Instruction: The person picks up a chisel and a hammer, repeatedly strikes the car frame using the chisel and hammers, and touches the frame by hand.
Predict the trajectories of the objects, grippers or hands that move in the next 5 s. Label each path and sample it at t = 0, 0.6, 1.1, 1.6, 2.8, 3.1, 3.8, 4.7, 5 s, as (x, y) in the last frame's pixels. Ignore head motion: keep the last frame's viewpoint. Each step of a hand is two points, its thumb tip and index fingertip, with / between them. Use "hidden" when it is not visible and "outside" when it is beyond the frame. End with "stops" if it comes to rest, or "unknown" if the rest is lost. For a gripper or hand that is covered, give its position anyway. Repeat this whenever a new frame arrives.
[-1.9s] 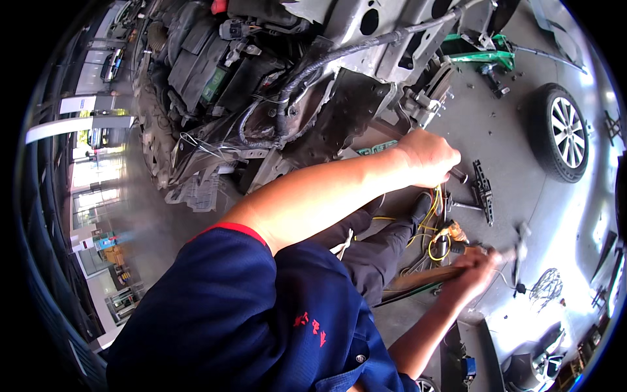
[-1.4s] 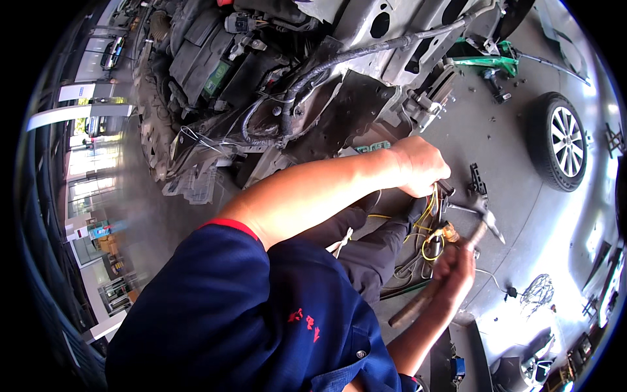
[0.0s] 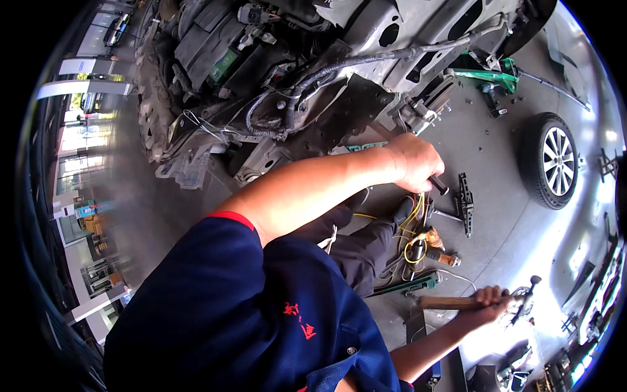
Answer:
long steel chisel: (392, 139) (389, 138) (390, 137) (390, 135) (389, 145) (389, 153) (387, 152) (370, 157) (380, 160)
wooden-handled body hammer: (475, 303) (459, 287) (426, 250) (435, 267) (394, 320) (400, 327) (415, 342) (385, 337) (411, 346)
left hand: (426, 187)/(427, 177) (425, 186)/(424, 175) (425, 185)/(425, 172) (423, 182)/(426, 170) (394, 199)/(391, 191) (395, 213)/(392, 201) (411, 214)/(403, 205) (372, 238)/(365, 224) (411, 224)/(399, 214)
right hand: (510, 292)/(503, 287) (487, 276)/(475, 265) (456, 249)/(439, 250) (457, 253)/(440, 255) (400, 315)/(387, 319) (355, 327)/(340, 329) (422, 332)/(410, 337) (395, 328)/(384, 332) (422, 337)/(412, 340)

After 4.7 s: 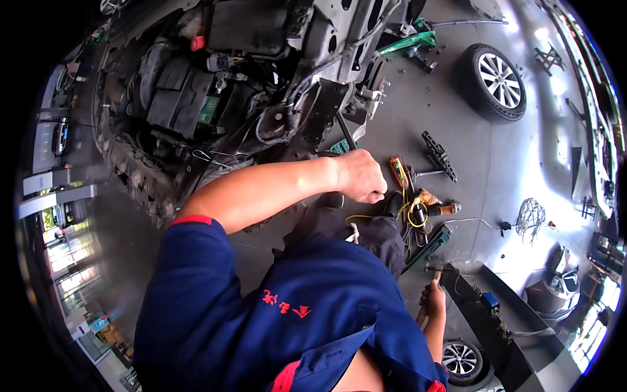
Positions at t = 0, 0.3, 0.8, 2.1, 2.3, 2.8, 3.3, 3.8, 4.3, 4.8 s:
long steel chisel: (349, 140) (356, 141) (381, 140) (379, 122) (376, 122) (363, 120) (355, 126) (349, 127) stops
wooden-handled body hammer: (431, 292) (457, 288) (464, 275) (447, 225) (447, 222) (448, 187) (428, 192) (449, 202) (440, 206) (422, 194)
left hand: (379, 199)/(369, 191) (402, 178)/(389, 175) (430, 156)/(419, 158) (416, 157)/(411, 153) (412, 154)/(406, 151) (399, 138)/(398, 136) (396, 147)/(395, 141) stops
right hand: (435, 280)/(427, 289) (461, 276)/(455, 283) (465, 256)/(461, 266) (448, 212)/(444, 221) (448, 211)/(444, 218) (453, 186)/(436, 183) (436, 182)/(422, 187) (462, 186)/(447, 187) (458, 192)/(444, 190) (445, 187)/(434, 195)

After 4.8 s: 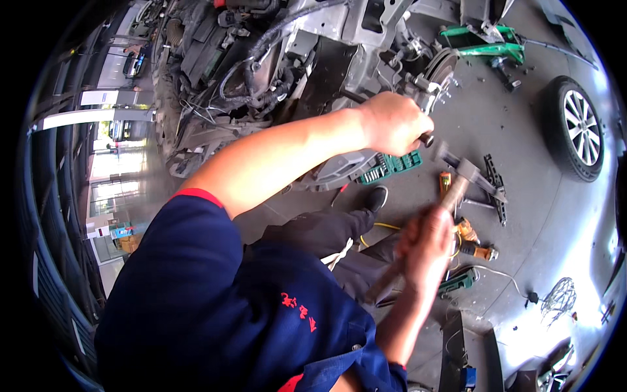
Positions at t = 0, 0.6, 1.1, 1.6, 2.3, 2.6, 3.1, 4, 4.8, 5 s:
long steel chisel: (361, 100) (362, 103) (372, 118) (374, 127) (343, 99) (333, 92) (379, 138) (384, 115) (378, 99) (374, 102)
wooden-handled body hammer: (433, 223) (436, 250) (462, 223) (454, 217) (445, 231) (443, 207) (457, 254) (413, 245) (411, 244) (411, 234)
left hand: (416, 145)/(418, 137) (422, 135)/(418, 130) (420, 166)/(416, 159) (424, 176)/(425, 174) (384, 174)/(391, 162) (369, 157)/(371, 146) (425, 201)/(421, 195) (413, 169)/(408, 167) (412, 148)/(403, 142) (414, 145)/(405, 141)
right hand: (468, 227)/(450, 231) (455, 240)/(438, 234) (458, 190)/(451, 181) (425, 172)/(416, 152) (415, 109)/(389, 114) (397, 81)/(365, 90) (468, 210)/(461, 211) (447, 221)/(444, 210) (462, 220)/(445, 196) (453, 217)/(440, 216)

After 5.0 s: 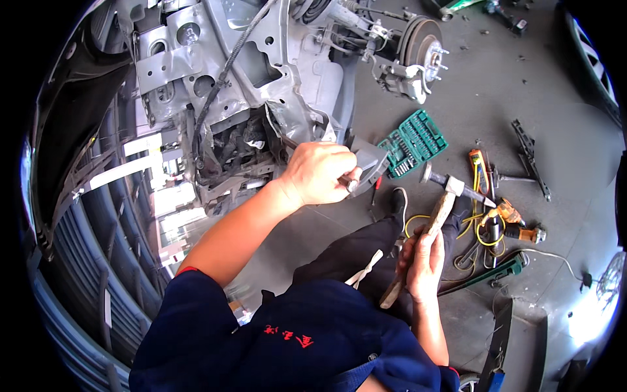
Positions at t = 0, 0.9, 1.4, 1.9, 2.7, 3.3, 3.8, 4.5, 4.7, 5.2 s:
long steel chisel: (296, 149) (336, 132) (280, 50) (254, 17) (324, 159) (319, 141) (300, 157) (302, 149) (296, 148) (333, 173)
wooden-handled body hammer: (432, 230) (382, 293) (428, 239) (436, 259) (436, 259) hidden hidden hidden hidden hidden
metal-handled sledgehammer: (400, 255) (400, 255) (400, 255) (401, 257) (387, 291) (429, 346) (403, 258) (380, 245) (396, 257) (409, 264)
left hand: (356, 171)/(339, 173) (351, 138)/(335, 136) (307, 58)/(284, 38) (273, 21)/(246, 10) (346, 157)/(358, 155) (373, 180)/(376, 169) (347, 194)/(354, 184) (347, 177)/(363, 163) (342, 176)/(358, 162) (341, 172)/(352, 158)
right hand: (426, 233)/(417, 231) (382, 301)/(378, 302) (418, 267)/(419, 270) (401, 267)/(408, 267) (381, 294)/(386, 295) (440, 332)/(445, 332) (381, 262)/(390, 247) (357, 251)/(360, 238) (364, 255)/(370, 246) (369, 260)/(369, 253)

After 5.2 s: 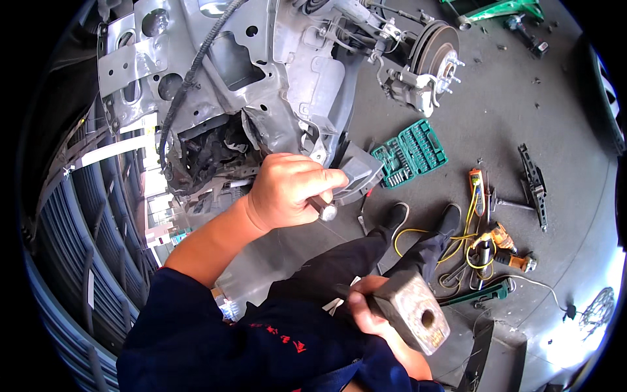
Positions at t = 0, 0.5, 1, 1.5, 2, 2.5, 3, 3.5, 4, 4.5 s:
long steel chisel: (317, 203) (274, 168) (276, 175) (275, 171) (278, 167) (275, 166) (297, 157) (308, 149) (304, 142) (306, 141)
metal-handled sledgehammer: (392, 306) (385, 286) (360, 290) (373, 318) (337, 277) (361, 267) (339, 306) (333, 387) (343, 390) (318, 374)
left hand: (328, 201)/(342, 188) (321, 216)/(333, 206) (317, 225)/(330, 216) (313, 220)/(326, 212) (312, 218)/(324, 211) (313, 214)/(324, 210) (348, 196)/(350, 189) (353, 181)/(357, 178) (356, 169)/(357, 163) (358, 172)/(357, 166)
right hand: (350, 295)/(351, 287) (347, 287)/(350, 275) (339, 295)/(345, 286) (334, 292)/(339, 288) (322, 285)/(331, 280) (334, 274)/(344, 267) (340, 294)/(346, 289) (402, 381)/(387, 376) (407, 373)/(395, 373) (383, 348)/(374, 355)

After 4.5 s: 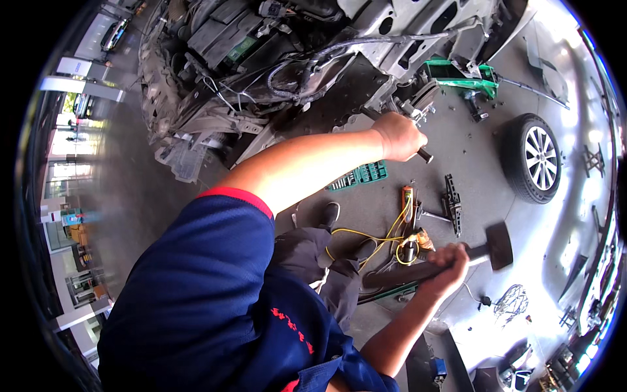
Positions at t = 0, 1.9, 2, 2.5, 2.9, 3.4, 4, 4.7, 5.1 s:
long steel chisel: (376, 117) (382, 119) (376, 120) (375, 119) (377, 117) (375, 118) (386, 129) (396, 126) (400, 129)
metal-handled sledgehammer: (448, 262) (394, 235) (427, 246) (442, 264) (412, 249) (430, 259) (367, 333) (413, 295) (393, 309)
left hand: (413, 148)/(412, 144) (408, 155)/(407, 153) (405, 154)/(404, 153) (400, 152)/(400, 149) (406, 150)/(404, 146) (405, 154)/(403, 150) (426, 169)/(428, 166) (416, 174)/(428, 170) (424, 188)/(433, 182)
right hand: (458, 242)/(451, 254) (438, 232)/(431, 239) (434, 224)/(431, 237) (451, 245)/(448, 257) (432, 229)/(428, 241) (434, 241)/(433, 251) (360, 330)/(359, 333) (411, 285)/(410, 288) (389, 299)/(388, 302)

